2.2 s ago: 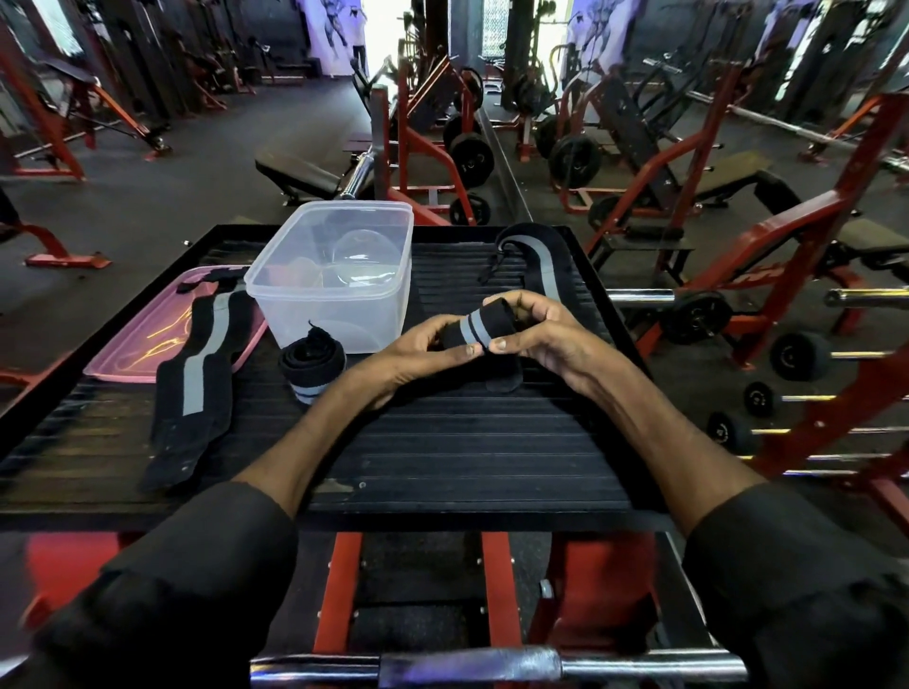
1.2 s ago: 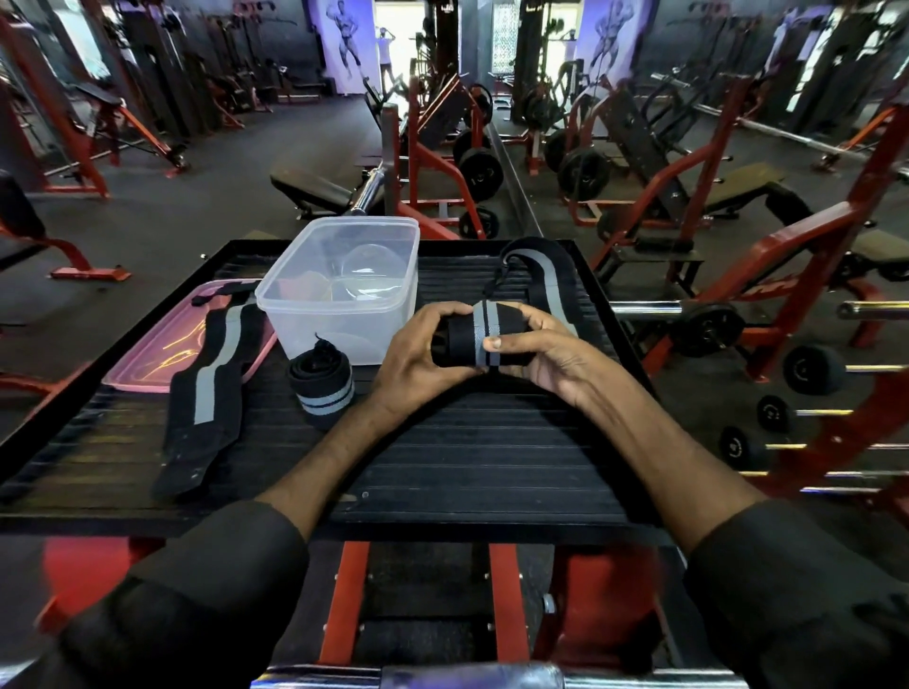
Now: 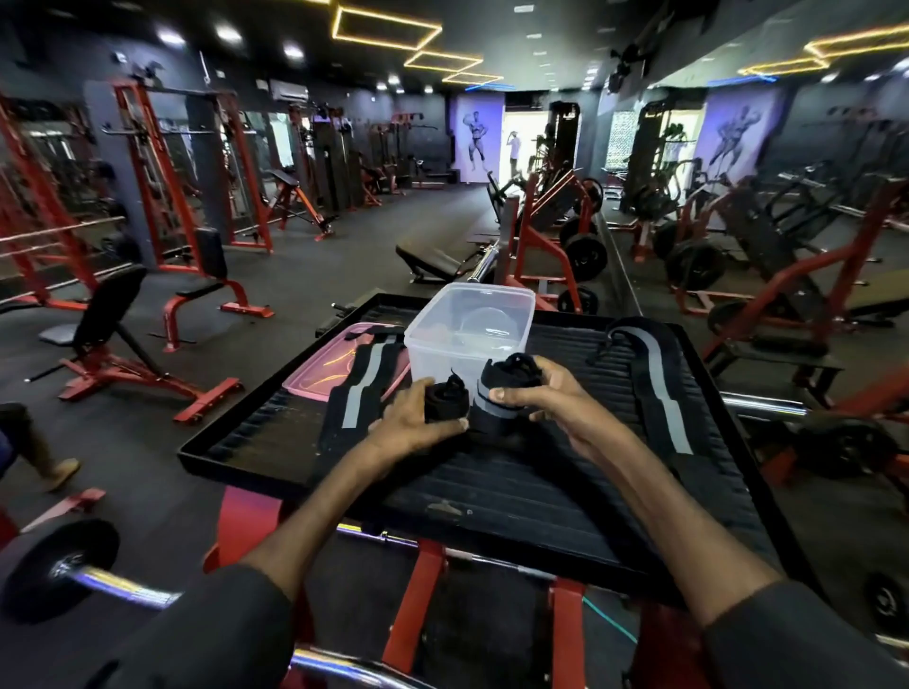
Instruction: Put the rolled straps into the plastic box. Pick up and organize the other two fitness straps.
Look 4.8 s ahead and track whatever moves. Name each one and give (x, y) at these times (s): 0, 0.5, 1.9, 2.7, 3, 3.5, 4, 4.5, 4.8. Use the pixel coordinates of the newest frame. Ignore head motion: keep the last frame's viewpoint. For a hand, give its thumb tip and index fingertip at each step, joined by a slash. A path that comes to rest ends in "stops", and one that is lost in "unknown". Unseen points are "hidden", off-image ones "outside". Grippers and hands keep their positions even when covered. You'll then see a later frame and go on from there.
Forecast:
black strap with two gray stripes: (446, 405) (420, 352) (441, 350) hidden hidden (441, 350) stops
black strap with two gray stripes: (506, 388) (494, 348) (486, 353) stops
black strap with one gray stripe: (359, 393) (359, 393) (359, 393) (359, 393) (362, 395) (359, 328) (519, 259) (567, 334) (545, 347)
left hand: (468, 427)/(440, 388) (432, 367)/(416, 322) (442, 326)/(445, 315) (363, 384)/(337, 392) (375, 369)/(359, 385) (365, 281)/(362, 292) (519, 214)/(514, 222) (569, 286)/(566, 290) (550, 297)/(550, 305)
right hand: (496, 395)/(497, 368) (490, 352)/(495, 324) (474, 342)/(478, 313) (409, 357)/(391, 352) (454, 344)/(431, 338) (516, 335)/(502, 312) (637, 363)/(658, 360) (693, 422)/(702, 417) (674, 423)/(679, 419)

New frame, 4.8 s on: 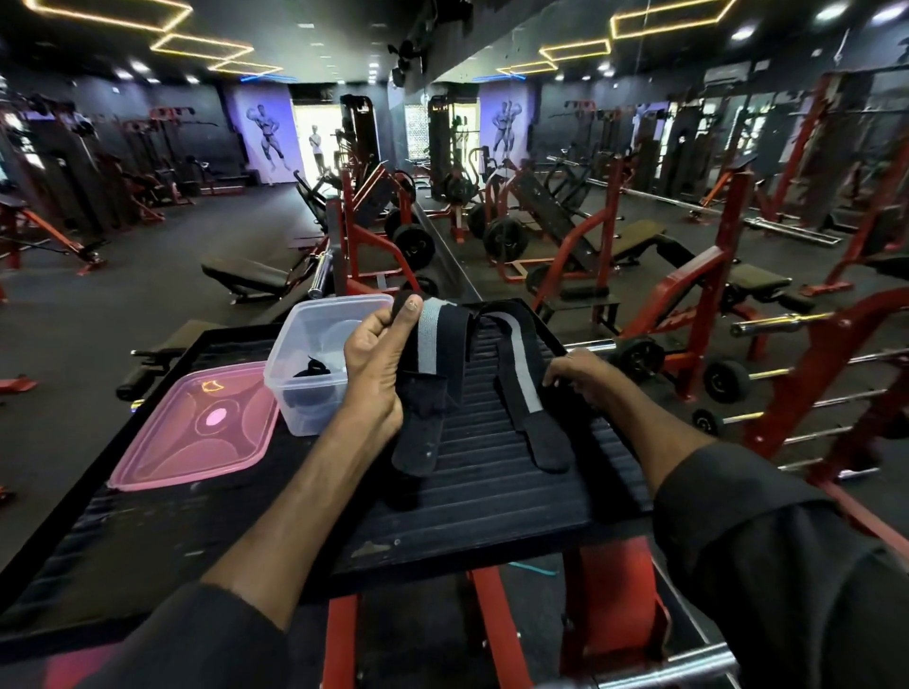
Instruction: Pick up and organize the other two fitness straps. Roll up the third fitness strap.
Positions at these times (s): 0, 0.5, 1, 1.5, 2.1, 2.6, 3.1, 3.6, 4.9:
black strap with one gray stripe: (430, 355) (432, 414) (423, 481) (432, 499) (431, 503) (431, 496) (428, 494) (428, 505) (429, 510)
black strap with one gray stripe: (525, 378) (538, 416) (521, 483) (522, 495) stops
left hand: (423, 305)/(422, 311) (423, 359)/(422, 368) (413, 427)/(417, 436) (407, 463)/(396, 490) (454, 384)/(455, 371) (440, 405)/(440, 388) (438, 395)/(434, 384) (437, 409)/(436, 395) (433, 426)/(437, 406)
right hand: (546, 388)/(549, 384) (552, 408)/(550, 400) (524, 433)/(527, 417) (471, 398)/(471, 382) (462, 403)/(459, 378) (454, 381)/(449, 369) (453, 377)/(445, 378) (455, 397)/(453, 385) (447, 412)/(445, 406)

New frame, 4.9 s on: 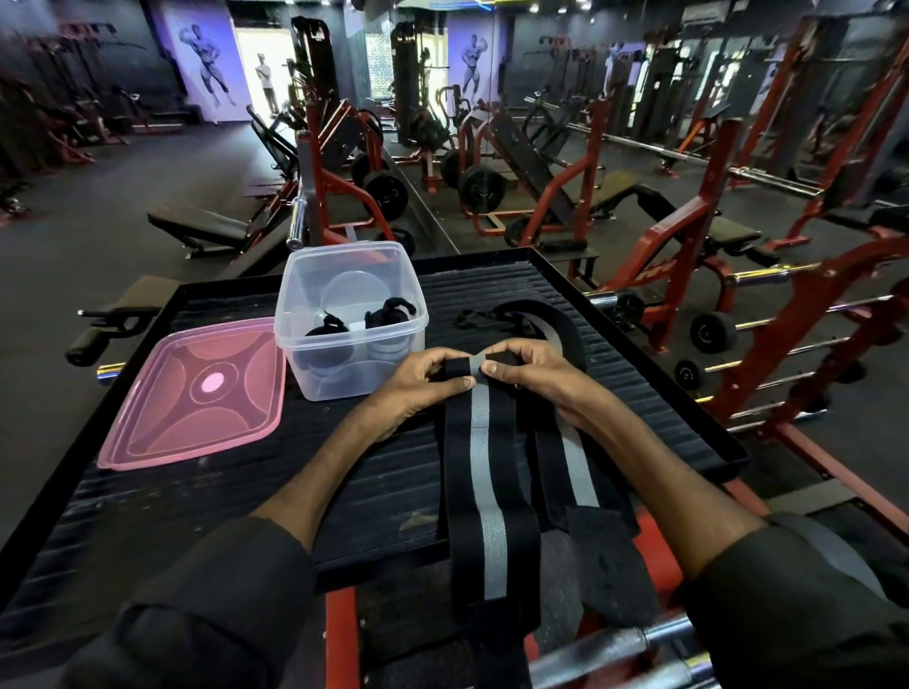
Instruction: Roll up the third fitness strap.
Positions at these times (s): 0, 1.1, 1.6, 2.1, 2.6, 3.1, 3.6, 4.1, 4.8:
black strap with one gray stripe: (483, 476) (487, 484) (484, 478) (488, 462) (492, 454) (493, 461) (495, 469) (495, 464) (483, 432)
left hand: (469, 386)/(470, 364) (469, 390)/(476, 371) (461, 386)/(462, 367) (458, 380)/(458, 351) (455, 392)/(458, 358) (454, 398)/(463, 361) (459, 403)/(462, 385) (469, 420)/(459, 394) (465, 407)/(463, 373)
right hand: (486, 370)/(479, 363) (490, 385)/(482, 371) (481, 361)/(470, 348) (480, 359)/(472, 349) (487, 382)/(481, 355) (482, 371)/(477, 376) (492, 413)/(480, 380) (495, 416)/(480, 381) (484, 376)/(475, 369)

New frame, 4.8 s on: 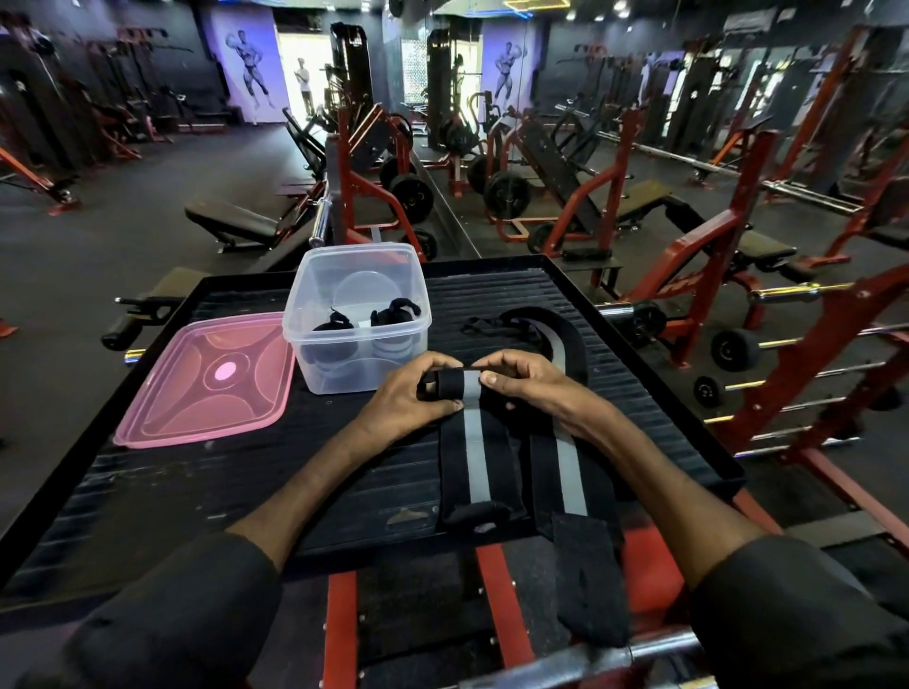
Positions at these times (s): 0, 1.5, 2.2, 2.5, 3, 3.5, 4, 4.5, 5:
black strap with one gray stripe: (474, 433) (481, 423) (472, 407) (474, 400) (473, 399) (469, 390) stops
right hand: (482, 379)/(474, 372) (492, 421)/(479, 382) (481, 378)/(476, 381) (486, 387)/(480, 366) (495, 417)/(477, 367) (483, 371)/(472, 380) (487, 383)/(481, 365) (496, 416)/(479, 362) (485, 395)/(476, 370)

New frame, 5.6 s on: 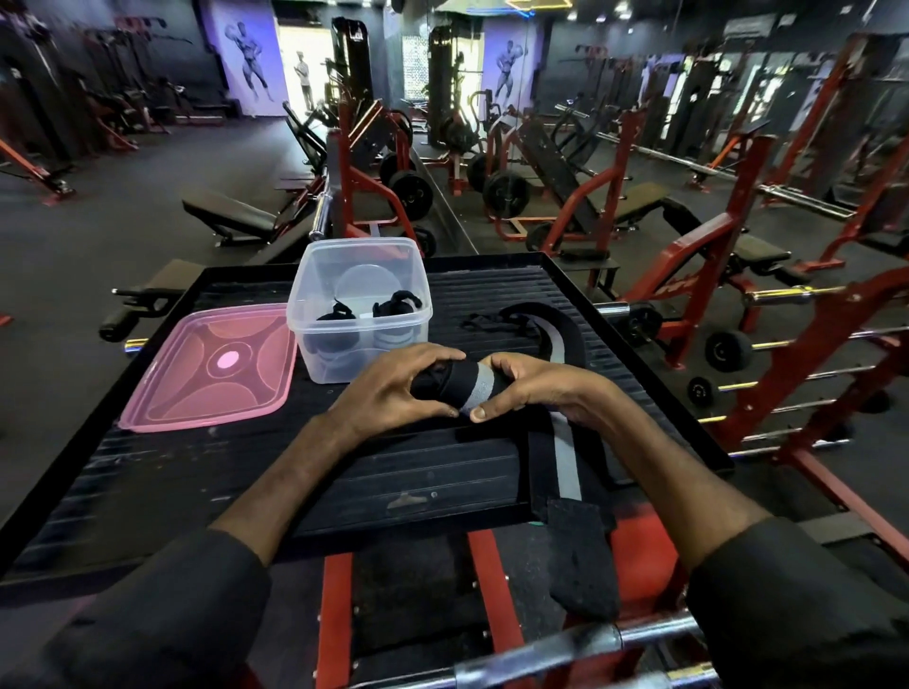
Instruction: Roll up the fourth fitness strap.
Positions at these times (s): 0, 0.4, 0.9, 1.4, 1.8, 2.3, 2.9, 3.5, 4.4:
black strap with one gray stripe: (460, 385) (419, 371) (411, 387) stops
black strap with one gray stripe: (565, 455) (565, 455) (565, 455) (554, 431) (550, 426) (553, 416) (551, 402) (551, 409) (549, 410)
left hand: (456, 411)/(458, 354) (378, 363)/(376, 331) (443, 313)/(454, 286) (507, 330)/(515, 309) (507, 351)/(503, 333) (501, 310)/(505, 317) (498, 301)/(510, 305) (491, 309)/(486, 329) (513, 307)/(510, 296)
right hand: (477, 422)/(471, 385) (414, 425)/(412, 374) (473, 373)/(462, 339) (569, 334)/(567, 304) (544, 340)/(541, 336) (533, 334)/(512, 327) (527, 336)/(516, 324) (514, 319)/(506, 282) (527, 312)/(526, 294)

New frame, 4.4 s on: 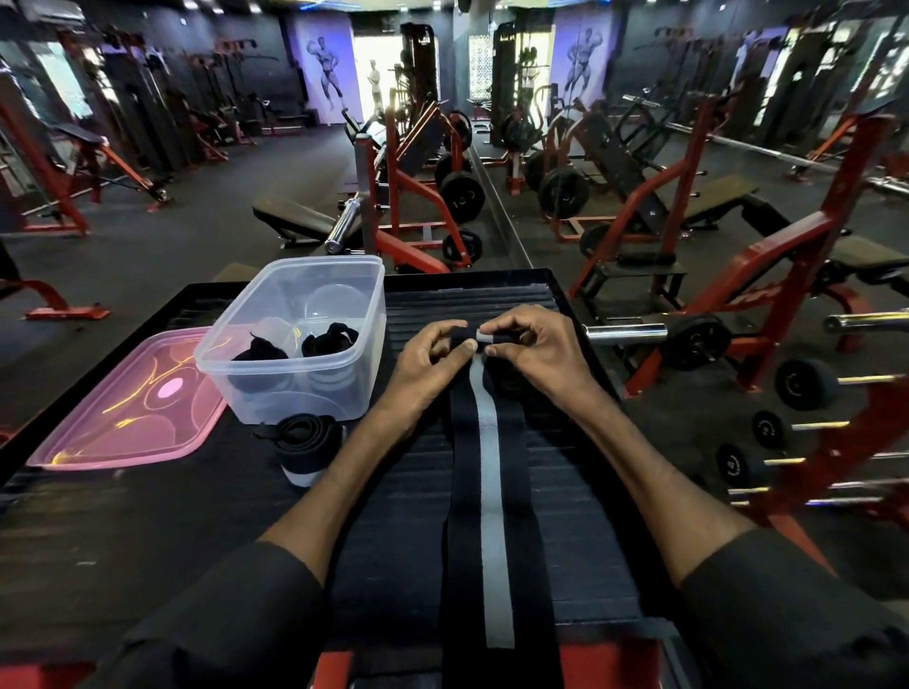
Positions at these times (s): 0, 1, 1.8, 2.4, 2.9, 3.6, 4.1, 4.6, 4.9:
black strap with one gray stripe: (491, 483) (493, 492) (489, 507) (487, 516) (485, 527) (479, 582) (469, 583) (474, 571) (470, 565)
left hand: (470, 344)/(468, 330) (466, 352)/(463, 326) (475, 374)/(475, 344) (476, 375)/(478, 360) (472, 397)/(472, 364) (475, 414)/(474, 380) (475, 423)/(480, 395) (485, 438)/(485, 402) (480, 441)/(486, 403)
right hand: (489, 351)/(486, 329) (494, 333)/(486, 328) (497, 337)/(486, 322) (490, 373)/(487, 350) (485, 370)/(477, 369) (506, 389)/(495, 358) (503, 400)/(501, 386) (512, 426)/(501, 392) (499, 424)/(496, 413)

